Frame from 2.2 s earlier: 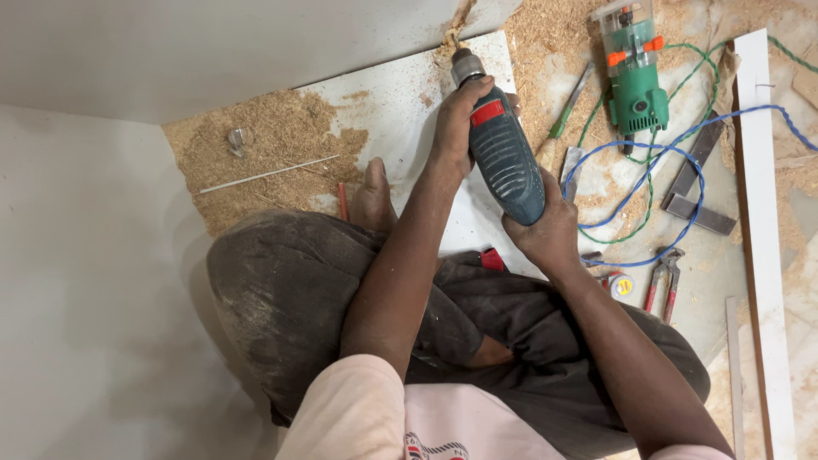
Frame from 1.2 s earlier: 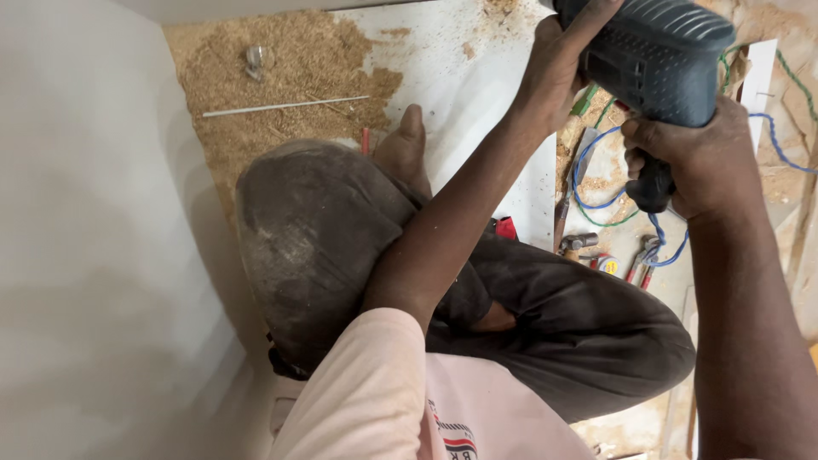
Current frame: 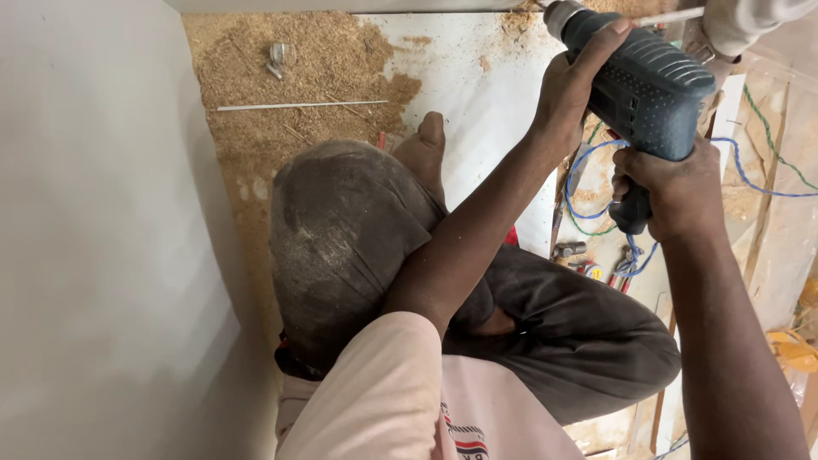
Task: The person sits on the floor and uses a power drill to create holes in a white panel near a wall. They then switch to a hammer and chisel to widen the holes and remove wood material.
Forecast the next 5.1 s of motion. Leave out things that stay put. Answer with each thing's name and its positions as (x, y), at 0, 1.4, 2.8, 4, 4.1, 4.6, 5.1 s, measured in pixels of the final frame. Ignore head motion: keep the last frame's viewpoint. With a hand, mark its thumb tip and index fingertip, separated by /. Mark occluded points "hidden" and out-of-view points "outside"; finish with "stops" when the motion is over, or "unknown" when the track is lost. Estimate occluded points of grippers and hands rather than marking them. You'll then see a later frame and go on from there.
blue-gray corded power drill: (643, 87) (653, 74) (646, 65) (648, 66) (658, 63) (632, 92) (620, 104)
left hand: (616, 39)/(633, 39) (618, 11)/(646, 15) (604, 6)/(629, 14) (609, 6)/(629, 14) (614, 1)/(633, 16) (605, 26)/(626, 36) (601, 38)/(612, 48)
right hand: (622, 157)/(626, 140) (631, 142)/(642, 121) (623, 134)/(632, 118) (627, 133)/(640, 116) (633, 131)/(642, 112) (613, 155)/(623, 144) (596, 168)/(609, 158)

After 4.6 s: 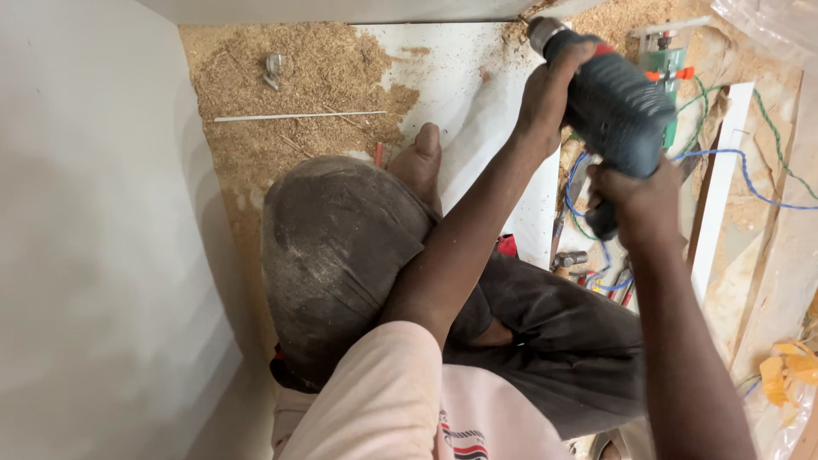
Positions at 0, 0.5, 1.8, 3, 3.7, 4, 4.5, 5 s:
blue-gray corded power drill: (613, 109) (602, 120) (561, 139) (553, 146) stops
left hand: (585, 47)/(608, 55) (580, 58)/(593, 66) (557, 86)/(573, 95) (561, 79)/(566, 92) (561, 79)/(570, 87) (559, 79)/(570, 81) (561, 83)/(567, 90) (566, 83)/(565, 94)
right hand: (596, 170)/(606, 158) (580, 183)/(594, 172) (549, 202)/(571, 175) (544, 205)/(582, 170) (545, 204)/(583, 172) (545, 205)/(582, 172) (536, 205)/(570, 177) (535, 202)/(558, 185)

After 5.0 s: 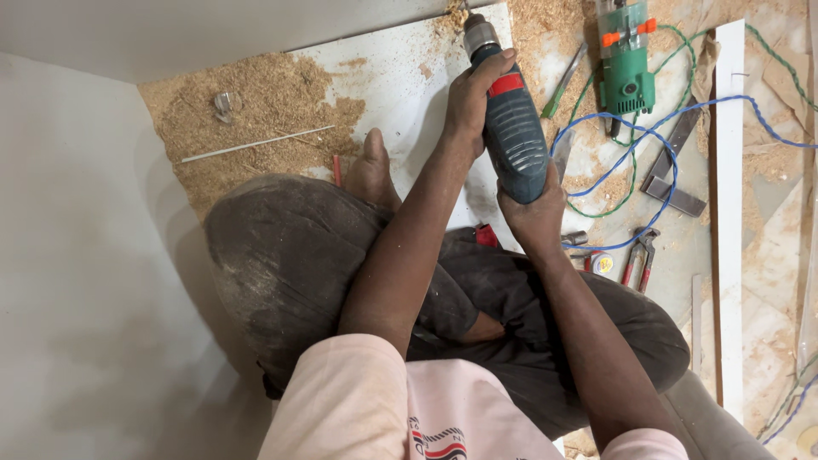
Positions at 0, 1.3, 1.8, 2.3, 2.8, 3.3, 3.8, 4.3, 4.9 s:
left hand: (508, 56)/(516, 67) (511, 52)/(518, 64) (504, 52)/(512, 62) (499, 56)/(509, 63) (499, 57)/(509, 62) (497, 59)/(508, 58) (491, 59)/(502, 66) stops
right hand: (502, 180)/(524, 159) (507, 179)/(537, 148) (502, 179)/(528, 150) (499, 183)/(526, 148) stops

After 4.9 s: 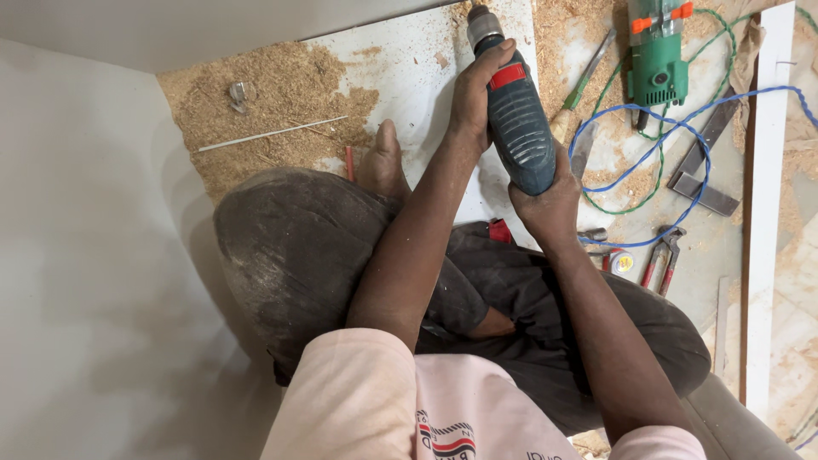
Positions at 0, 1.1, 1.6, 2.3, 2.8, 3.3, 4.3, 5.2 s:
blue-gray corded power drill: (518, 115) (528, 106) (524, 106) (526, 106) (527, 93) (559, 21) (610, 151) outside
left hand: (504, 47)/(517, 54) (507, 44)/(524, 44) (503, 46)/(521, 37) (510, 43)/(527, 47) (513, 31)/(530, 33) outside (582, 56)/(594, 76) (623, 73)/(628, 86)
right hand: (517, 178)/(544, 135) (525, 173)/(555, 134) (524, 173)/(555, 133) (522, 173)/(548, 140) (537, 164)/(561, 134) (592, 82)/(612, 58) (598, 234)/(639, 164) (614, 236)/(674, 169)

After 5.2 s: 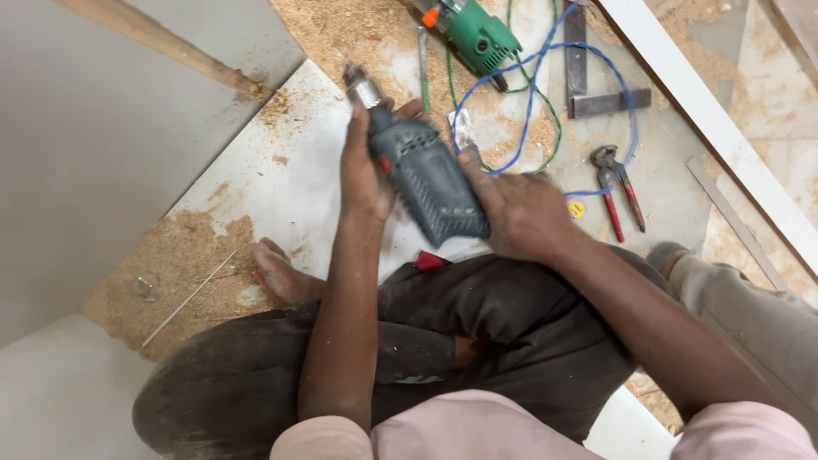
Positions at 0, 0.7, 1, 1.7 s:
blue-gray corded power drill: (426, 172) outside (522, 17) (522, 17)
left hand: (353, 116)/(389, 109) (465, 118)/(461, 100) (472, 130)/(471, 88) (524, 126)/(528, 130)
right hand: (470, 234)/(467, 153) (478, 23)/outside (490, 59)/(483, 21) (575, 286)/(584, 279)

